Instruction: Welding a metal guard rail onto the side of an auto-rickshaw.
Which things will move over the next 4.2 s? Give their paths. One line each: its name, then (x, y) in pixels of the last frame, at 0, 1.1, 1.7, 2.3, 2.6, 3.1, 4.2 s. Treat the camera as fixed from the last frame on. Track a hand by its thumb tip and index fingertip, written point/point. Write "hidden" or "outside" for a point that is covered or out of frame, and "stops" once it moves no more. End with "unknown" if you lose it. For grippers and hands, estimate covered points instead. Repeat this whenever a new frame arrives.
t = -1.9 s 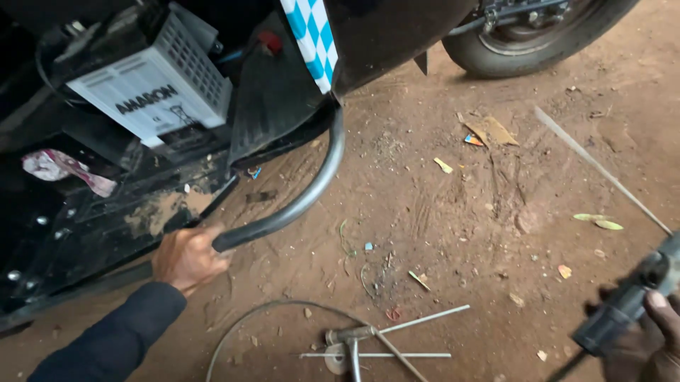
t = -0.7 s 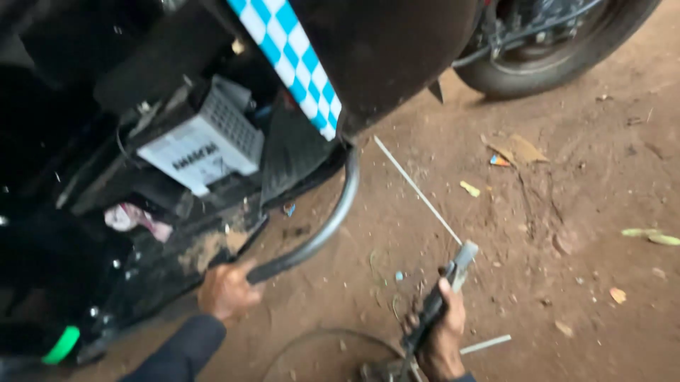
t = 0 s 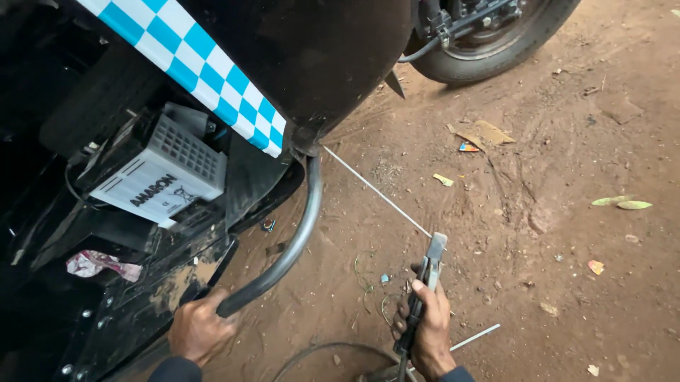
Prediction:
curved metal guard rail: (250, 293) (245, 286) (246, 288) (244, 283) stops
welding electrode holder with rod: (422, 289) (429, 286) (428, 273) (435, 275) (435, 275) (443, 273) (448, 279)
left hand: (234, 313)/(229, 292) (230, 307)/(224, 289) (229, 307)/(221, 305) (231, 301)/(221, 301) (228, 300)/(219, 302) (223, 301)/(216, 308) (228, 302)/(221, 301)
right hand: (419, 283)/(413, 270) (417, 282)/(404, 286) (415, 273)/(403, 264) (416, 273)/(403, 259) (415, 274)/(402, 258) (424, 272)/(416, 259) (421, 271)/(411, 252)

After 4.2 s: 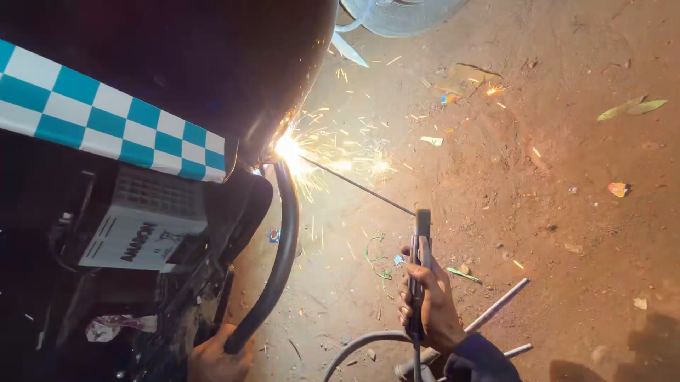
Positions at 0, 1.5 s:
curved metal guard rail: (257, 314) (250, 353)
welding electrode holder with rod: (420, 268) (509, 295)
left hand: (244, 340)/(237, 339) (242, 377)/(238, 362)
right hand: (411, 267)/(401, 251) (268, 316)/(298, 289)

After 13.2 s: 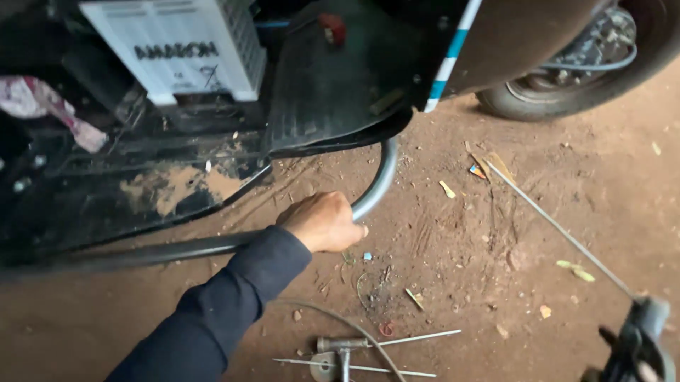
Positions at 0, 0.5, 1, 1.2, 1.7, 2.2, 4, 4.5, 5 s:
curved metal guard rail: (260, 238) (285, 240) (283, 259) (275, 257) (280, 252) (273, 247) (318, 228) (324, 221) (341, 225)
welding electrode holder with rod: hidden (508, 309) (450, 301) (452, 294) (452, 297) (449, 311) (550, 362) (518, 283) (475, 236)
left hand: (360, 232)/(340, 228) (336, 237)/(311, 236) (321, 254)/(298, 255) (314, 251)/(293, 255) (323, 245)/(302, 248) (317, 240)/(292, 241) (382, 245)/(340, 234) (376, 229)/(351, 217) (383, 230)/(360, 225)

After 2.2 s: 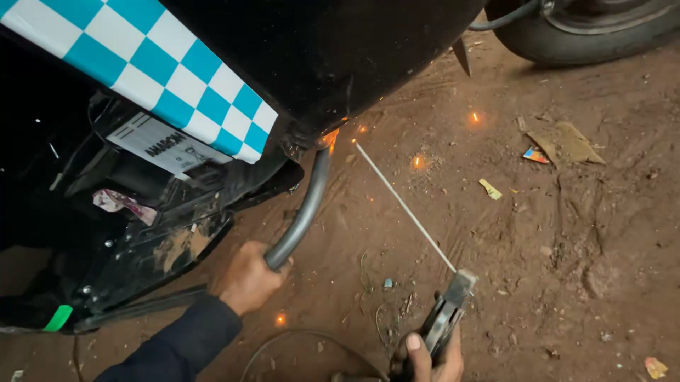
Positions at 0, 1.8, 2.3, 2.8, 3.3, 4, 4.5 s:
curved metal guard rail: (251, 274) (278, 255) (285, 248) (293, 250) (294, 252) (291, 254) (299, 258)
welding electrode holder with rod: (439, 327) outside (483, 297) (406, 250) (426, 255) (429, 241) (456, 263)
left hand: (289, 264)/(273, 266) (330, 265)/(302, 257) (328, 250)/(312, 240) (328, 252)/(315, 247) (331, 253)/(321, 244) (335, 252)/(322, 247) (345, 253)/(331, 247)
right hand: (413, 334)/(442, 298) (659, 380)/(670, 375) (475, 340)/(532, 274) (417, 300)/(429, 219) (402, 309)/(452, 232) (406, 303)/(462, 207) unknown

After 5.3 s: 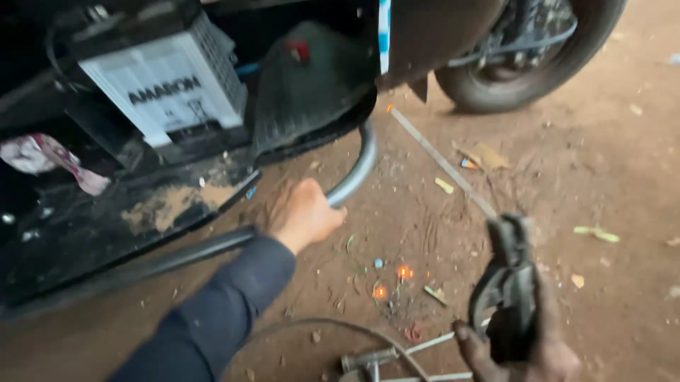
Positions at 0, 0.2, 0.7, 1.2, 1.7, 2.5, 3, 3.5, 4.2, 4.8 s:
curved metal guard rail: (251, 233) (252, 240) (254, 243) (251, 248) (254, 247) (256, 248) (253, 248) (254, 248) (252, 252) (252, 254)
welding electrode holder with rod: (510, 284) (486, 275) (455, 230) (418, 221) (409, 224) (402, 225) (410, 209) (437, 268) (417, 225) (425, 215)
left hand: (341, 214)/(317, 207) (332, 217)/(319, 210) (332, 221)/(319, 218) (331, 222)/(321, 219) (332, 223)/(323, 220) (338, 225)/(327, 224) (332, 227)/(324, 227) (339, 224)/(326, 223) (341, 222)/(328, 226) (334, 229)/(326, 231)
right hand: (468, 319)/(546, 269) (453, 314)/(524, 264) (422, 275)/(487, 213) (396, 267)/(445, 202) (391, 269)/(440, 202) (391, 275)/(426, 202) (389, 266)/(441, 196) (426, 309)/(467, 243) (402, 277)/(446, 209) (401, 275)/(454, 207)

